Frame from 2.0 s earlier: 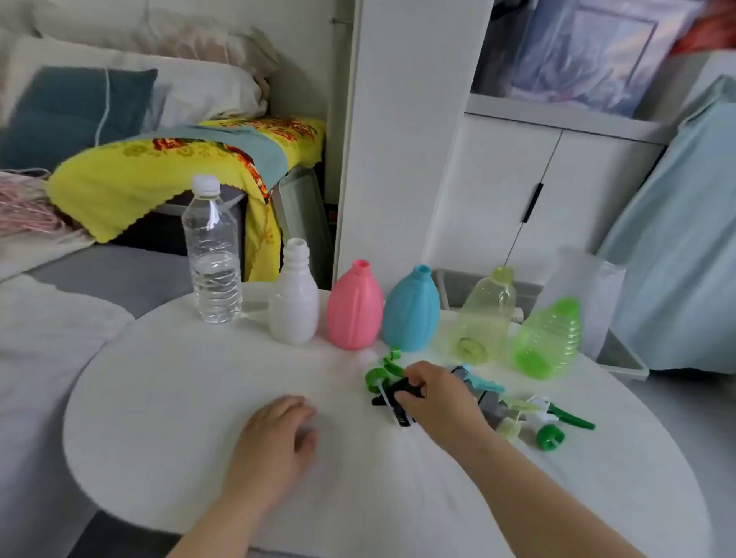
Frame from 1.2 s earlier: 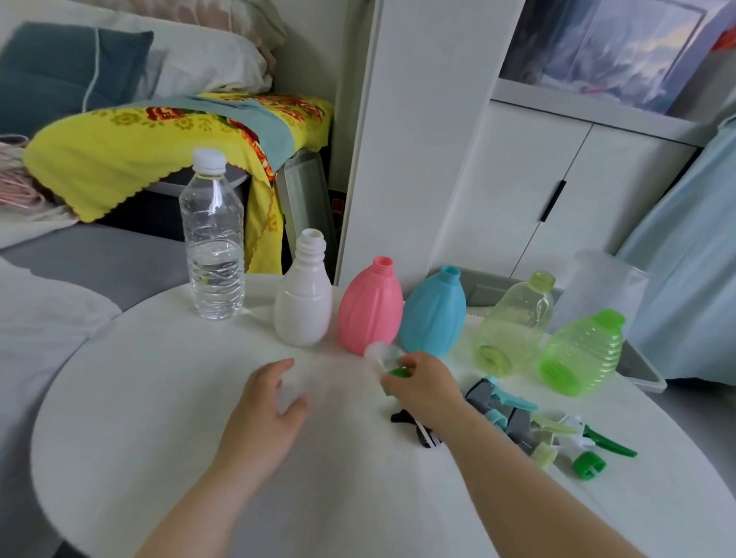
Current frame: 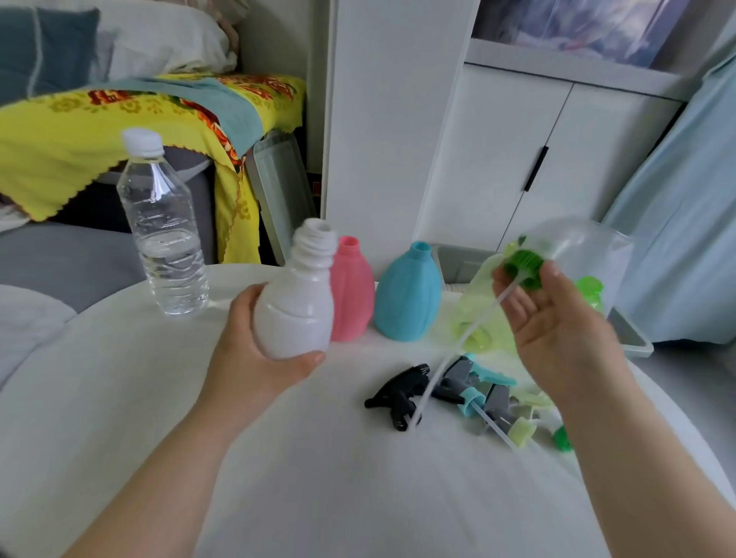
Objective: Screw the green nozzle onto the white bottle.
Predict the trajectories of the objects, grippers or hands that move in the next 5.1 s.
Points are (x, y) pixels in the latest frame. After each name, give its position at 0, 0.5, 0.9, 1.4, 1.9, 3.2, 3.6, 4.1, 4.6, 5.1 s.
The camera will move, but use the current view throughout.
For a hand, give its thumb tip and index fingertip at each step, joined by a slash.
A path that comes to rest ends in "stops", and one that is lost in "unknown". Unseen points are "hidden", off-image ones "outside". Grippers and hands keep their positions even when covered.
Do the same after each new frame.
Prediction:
clear spray nozzle with green collar and trigger: (543, 247) (670, 158) (652, 166) (413, 275) (415, 277) (391, 284) (400, 283) (411, 286) (405, 271) (438, 293)
white plastic bottle: (296, 304) (341, 400) (336, 391) (341, 400) (370, 408) (362, 401) (362, 406) (368, 406) (356, 409) (366, 412)
left hand: (324, 356)/(281, 288) (346, 469)/(314, 351) (345, 457)/(310, 346) (359, 479)/(328, 366) (393, 486)/(361, 382) (393, 456)/(345, 380) (390, 457)/(347, 380) (388, 463)/(354, 382) (373, 474)/(353, 369) (376, 482)/(359, 374)
right hand: (537, 263)/(521, 261) (634, 173)/(620, 173) (621, 183)/(607, 182) (401, 320)/(399, 291) (391, 316)/(385, 293) (365, 340)/(361, 307) (358, 324)/(390, 303) (361, 335)/(358, 311) (392, 314)/(376, 296) (370, 310)/(394, 302)

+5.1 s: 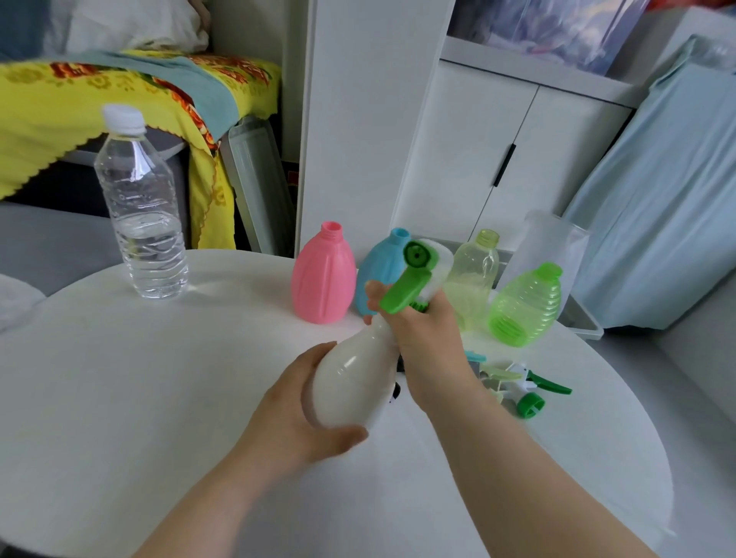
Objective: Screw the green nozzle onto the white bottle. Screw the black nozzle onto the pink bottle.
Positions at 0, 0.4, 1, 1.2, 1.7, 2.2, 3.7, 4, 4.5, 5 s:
clear spray nozzle with green collar and trigger: (421, 269) (399, 251) (421, 260) (419, 267) (398, 259) (223, 180) (241, 170) stops
white plastic bottle: (354, 379) (352, 386) (347, 376) (353, 380) (340, 370) (237, 285) (246, 269) stops
black spray nozzle: (398, 377) (398, 377) (398, 377) (398, 377) (398, 377) (398, 377) (371, 366) (527, 283) (578, 318) (555, 322)
left hand: (364, 442)/(347, 346) (362, 443)/(356, 350) (361, 445)/(333, 334) (369, 448)/(349, 359) (358, 425)/(338, 351) (267, 316)/(219, 278) (295, 374)/(283, 336) (288, 377)/(274, 329) (347, 308)/(292, 248) (348, 294)/(288, 245)
right hand: (358, 287)/(380, 280) (366, 296)/(376, 263) (372, 291)/(366, 291) (367, 303)/(378, 314) (378, 287)/(371, 275) (375, 427)/(364, 414) (381, 380)/(378, 362) (486, 322)/(499, 314) (536, 344)/(529, 331) (527, 360)/(519, 349)

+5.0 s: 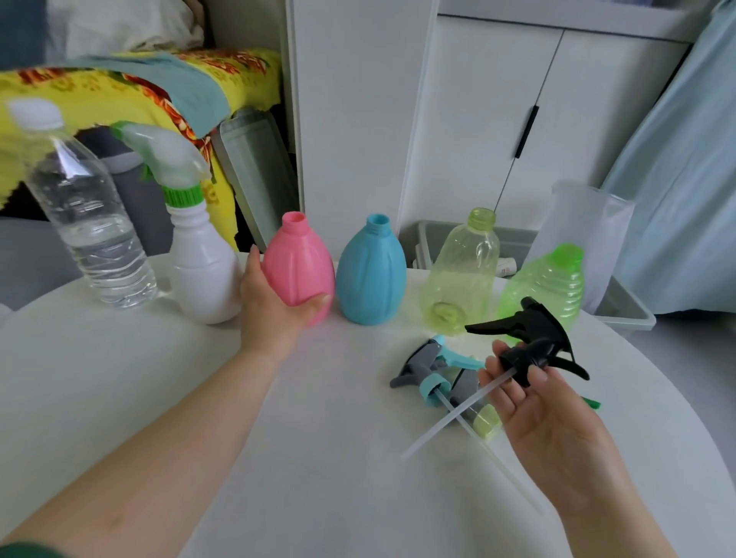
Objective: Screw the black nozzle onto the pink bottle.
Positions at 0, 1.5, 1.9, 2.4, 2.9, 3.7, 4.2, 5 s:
black spray nozzle: (535, 339) (518, 198) (426, 202) (183, 345) (174, 364) (219, 405) (180, 398) (206, 354)
pink ribbed bottle: (298, 268) (261, 411) (295, 404) (322, 409) (321, 411) (289, 434) (302, 429) (306, 421)
left hand: (323, 294)/(252, 242) (284, 496)/(240, 358) (321, 480)/(269, 373) (343, 471)/(284, 361) (345, 468)/(297, 351) (341, 498)/(308, 374) (337, 483)/(308, 367) (337, 478)/(301, 373)
right hand: (529, 374)/(518, 360) (515, 221)/(520, 226) (438, 246)/(433, 228) (325, 361)/(314, 323) (289, 360)/(301, 352) (284, 353)/(314, 333) (312, 363)/(307, 327) (301, 362)/(305, 320)

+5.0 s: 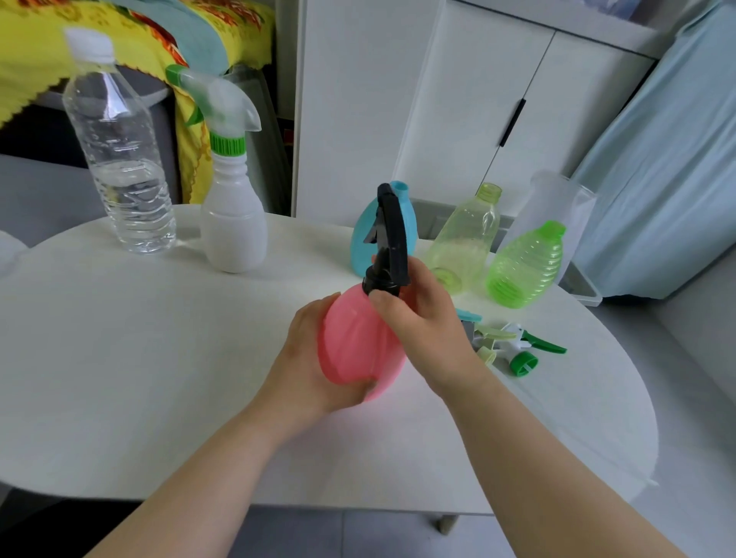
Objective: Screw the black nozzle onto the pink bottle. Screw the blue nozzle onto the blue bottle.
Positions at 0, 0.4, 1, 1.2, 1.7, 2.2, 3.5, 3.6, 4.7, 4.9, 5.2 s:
black spray nozzle: (389, 242) (398, 247) (486, 239) (483, 248) (426, 244) (437, 258) (332, 159) (332, 159) (328, 155) stops
pink ribbed bottle: (360, 341) (355, 338) (374, 318) (376, 317) (360, 328) (357, 331) (312, 236) stops
blue and grey spray nozzle: (468, 316) (468, 316) (468, 316) (468, 316) (468, 316) (468, 316) hidden hidden (430, 319) (423, 319) (447, 278)
left hand: (384, 384)/(360, 301) (384, 373)/(334, 287) (379, 385)/(342, 293) (378, 399)/(344, 293) (382, 384)/(330, 272) (378, 376)/(330, 286) (297, 331)/(278, 292) (299, 331)/(278, 292) (306, 342)/(293, 304) stops
right hand: (360, 293)/(367, 257) (342, 278)/(358, 274) (417, 239)/(409, 243) (416, 247)/(403, 248) (362, 274)/(368, 283) (371, 265)/(375, 278) (309, 182)/(321, 169) (309, 183)/(322, 171) (429, 338)/(444, 313) (419, 335)/(435, 317) (438, 289)/(437, 290)

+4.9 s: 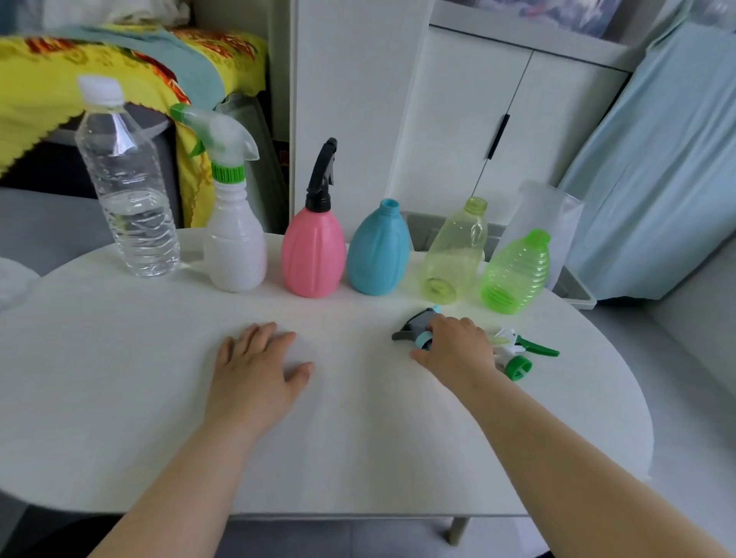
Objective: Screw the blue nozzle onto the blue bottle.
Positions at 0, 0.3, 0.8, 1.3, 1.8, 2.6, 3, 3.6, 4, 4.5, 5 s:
blue and grey spray nozzle: (419, 328) (437, 288) (565, 296) (591, 299) (584, 293) (622, 271) (650, 257) (523, 276) (511, 279) (509, 287) (479, 293)
blue ribbed bottle: (378, 250) (378, 250) (378, 250) (390, 247) (389, 254) (419, 345) (445, 344) (474, 360) (462, 361) (457, 357) (458, 364)
left hand: (309, 354)/(293, 319) (308, 356)/(293, 320) (383, 304)/(375, 272) (411, 235)/(369, 196) (417, 253)/(367, 213) (452, 380)/(436, 305) (472, 388)/(472, 312) (511, 387)/(496, 309) (494, 386)/(488, 309) (490, 384)/(476, 308) (483, 384)/(463, 310)
right hand: (416, 344)/(431, 326) (430, 299)/(430, 300) (560, 307)/(555, 300) (586, 311)/(575, 301) (584, 315)/(572, 308) (605, 290)/(599, 284) (610, 286)/(623, 283) (493, 324)/(516, 297) (477, 322)/(475, 287) (462, 329)/(484, 307) (464, 322)/(480, 278)

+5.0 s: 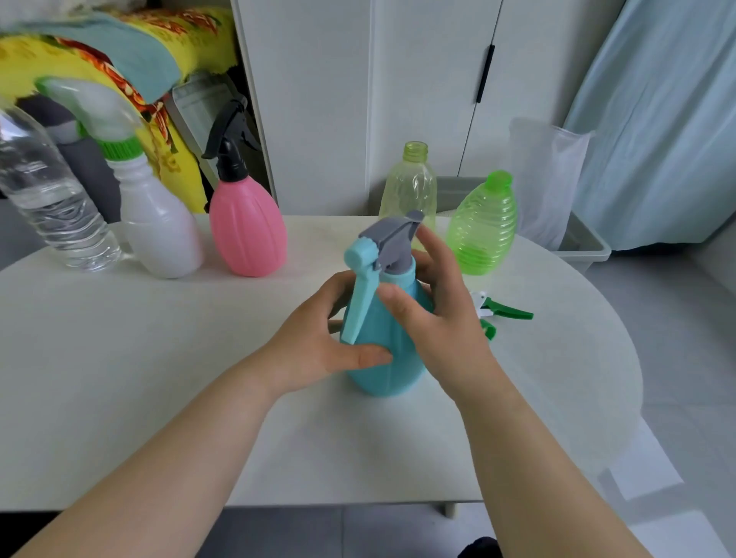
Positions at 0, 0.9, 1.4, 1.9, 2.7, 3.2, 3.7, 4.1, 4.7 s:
blue and grey spray nozzle: (382, 251) (403, 233) (405, 232) (416, 244) (414, 256) (394, 267) (310, 257) (331, 247) (332, 145)
blue ribbed bottle: (388, 336) (380, 337) (378, 339) (382, 337) (385, 338) (370, 364) (278, 377) (286, 364) (322, 242)
left hand: (395, 359)/(388, 274) (404, 367)/(377, 287) (396, 373)/(362, 284) (400, 380)/(375, 283) (411, 389)/(383, 290) (387, 411)/(367, 303) (293, 444)/(279, 336) (286, 425)/(269, 327) (275, 355)/(251, 302)
right hand: (368, 287)/(390, 233) (363, 289)/(403, 249) (377, 292)/(375, 252) (382, 285)/(386, 268) (373, 284)/(390, 254) (325, 299)/(338, 289) (252, 303)/(243, 308) (285, 283)/(307, 283) (310, 193)/(332, 180)

